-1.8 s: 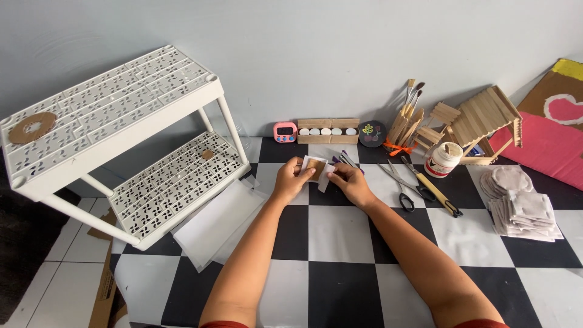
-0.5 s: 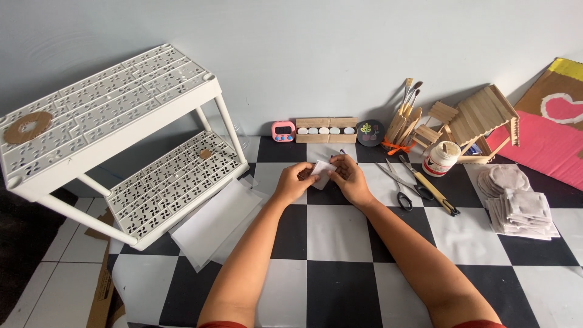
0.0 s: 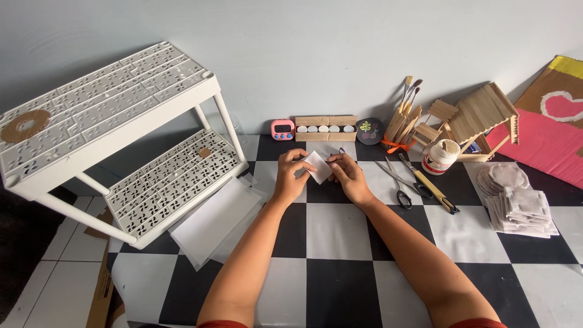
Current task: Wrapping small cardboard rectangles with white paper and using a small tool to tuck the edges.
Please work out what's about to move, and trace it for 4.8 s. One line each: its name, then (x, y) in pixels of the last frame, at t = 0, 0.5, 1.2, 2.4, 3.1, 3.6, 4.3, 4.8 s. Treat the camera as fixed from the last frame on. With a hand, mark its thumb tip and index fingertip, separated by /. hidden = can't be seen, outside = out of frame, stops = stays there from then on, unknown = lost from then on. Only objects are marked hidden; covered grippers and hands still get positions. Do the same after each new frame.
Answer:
purple stapler: (343, 153) (343, 153) (343, 153) (343, 153) (343, 153) (342, 156) (331, 161) (329, 163)
left hand: (309, 170)/(313, 171) (307, 173)/(316, 166) (326, 176)/(320, 163) (318, 171)/(317, 168) (316, 173)/(321, 167) (307, 166)/(311, 151) (301, 163)/(306, 151) (304, 165)/(312, 157)
right hand: (334, 164)/(328, 160) (325, 177)/(324, 157) (323, 173)/(321, 163) (329, 166)/(333, 168) (330, 168)/(333, 157) (339, 160)/(348, 146) (333, 167)/(335, 158) (330, 167)/(331, 164)

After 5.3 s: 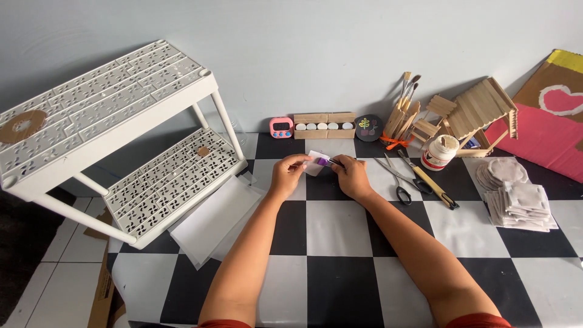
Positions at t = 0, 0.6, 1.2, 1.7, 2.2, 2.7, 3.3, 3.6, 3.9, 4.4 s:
small paper-wrapped cardboard packet: (314, 163) (314, 161) (314, 158) (314, 163) (308, 166) (300, 154) (310, 159) (312, 161) stops
left hand: (306, 165)/(312, 157) (304, 165)/(304, 154) (304, 164)/(303, 154) (308, 166)/(306, 154) (304, 163)/(305, 156) (299, 160)/(296, 153) (311, 167)/(307, 161) (313, 169)/(309, 163) (312, 165)/(309, 159) (307, 163)/(305, 159)
right hand: (331, 164)/(332, 165) (329, 165)/(331, 162) (327, 168)/(328, 164) (329, 169)/(330, 170) (324, 173)/(326, 167) (331, 163)/(332, 158) stops

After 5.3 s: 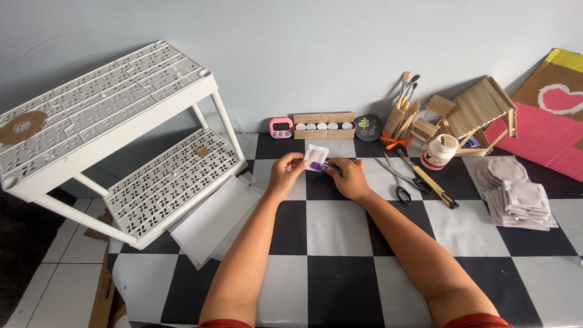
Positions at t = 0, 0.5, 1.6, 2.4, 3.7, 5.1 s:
small paper-wrapped cardboard packet: (315, 157) (311, 163) (304, 156) (310, 164) (315, 171) (317, 169)
purple stapler: (324, 168) (325, 170) (334, 159) (333, 154) (338, 156) (338, 156)
left hand: (308, 162)/(305, 157) (320, 171)/(310, 161) (295, 162)/(303, 153) (312, 169)/(307, 156) (317, 176)/(315, 175) (320, 175)/(319, 165)
right hand: (326, 168)/(328, 166) (324, 171)/(326, 167) (337, 166)/(341, 154) (329, 163)/(327, 159) (323, 178)/(323, 175) (327, 167)/(325, 169)

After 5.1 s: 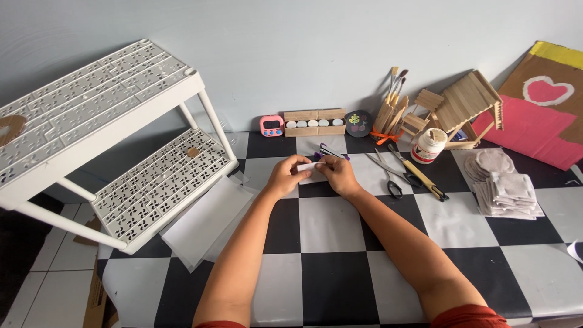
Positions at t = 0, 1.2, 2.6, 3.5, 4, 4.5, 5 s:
small paper-wrapped cardboard packet: (308, 167) (501, 185) hidden hidden hidden hidden hidden
purple stapler: (331, 153) (331, 153) (331, 153) (331, 153) (334, 149) (345, 154) (368, 151)
stack of white paper sheets: (209, 221) (209, 221) (220, 218) (292, 195) (316, 185) stops
left hand: (311, 173)/(309, 163) (488, 194)/(494, 176) (202, 234)/(195, 214) (284, 200)/(284, 176) (311, 186)/(316, 164) (296, 187)/(284, 151) (296, 191)/(289, 168)
right hand: (318, 164)/(316, 166) (514, 185)/(517, 181) (237, 194)/(246, 190) (306, 195)/(305, 167) (347, 155)/(346, 149) (353, 163)/(356, 158) (375, 160)/(381, 148)

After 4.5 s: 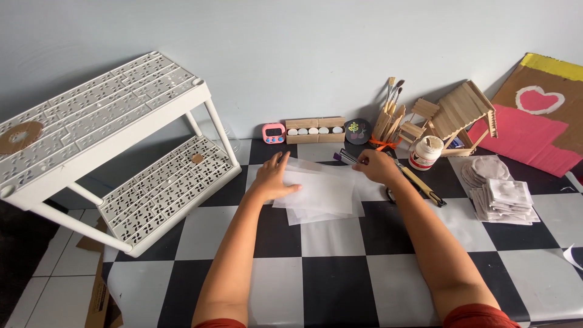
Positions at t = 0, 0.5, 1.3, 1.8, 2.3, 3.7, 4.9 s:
purple stapler: (348, 159) (371, 156) (376, 158) stops
stack of white paper sheets: (319, 190) (320, 192) (269, 194) (271, 204) (267, 204) (210, 188) (216, 212)
brown cardboard rectangle: hidden (334, 164) (315, 174) (310, 187) (313, 183) (331, 170) (331, 170)
white paper scraps: hidden hidden (334, 178) (341, 209) (184, 251) stops
left hand: (300, 189)/(289, 154) (300, 194)/(293, 171) (249, 185)/(251, 174) (262, 204)/(254, 185) (260, 196)/(257, 182) (204, 187)/(202, 175) (203, 173)/(199, 168)
right hand: (355, 167)/(359, 162) (378, 164)/(383, 153) (331, 182)/(327, 167) (317, 193)/(318, 181) (316, 194)/(318, 173) (261, 180)/(256, 172) (259, 195)/(254, 173)

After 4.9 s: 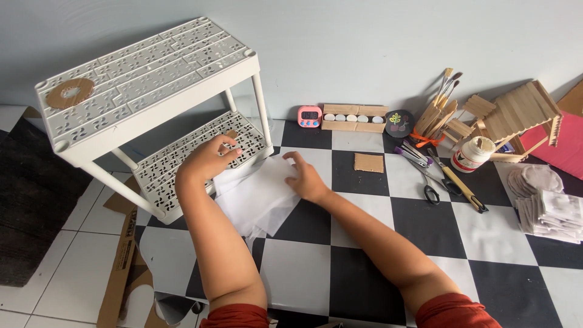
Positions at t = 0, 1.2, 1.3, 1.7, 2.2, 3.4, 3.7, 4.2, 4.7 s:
brown cardboard rectangle: (369, 163) (369, 163) (369, 163) (369, 163) hidden (398, 170) (412, 174) stops
single white paper sheet: hidden (244, 190) (243, 189) (241, 188) (298, 172) (359, 176) (358, 173) (351, 176) (350, 179)
left hand: (238, 152)/(233, 146) (226, 164)/(229, 164) (227, 164)/(228, 163) (226, 166)/(226, 165) (299, 152)/(302, 146) (327, 173)/(329, 166) (332, 167)/(333, 166) (332, 173)/(331, 167) (332, 172)/(328, 166)
right hand: (287, 180)/(284, 157) (281, 202)/(274, 197) (280, 201)/(271, 194) (270, 205)/(265, 191) (350, 170)/(343, 159) (386, 166)/(386, 155) (373, 171)/(368, 162) (355, 190)/(355, 184) (354, 196)/(347, 190)

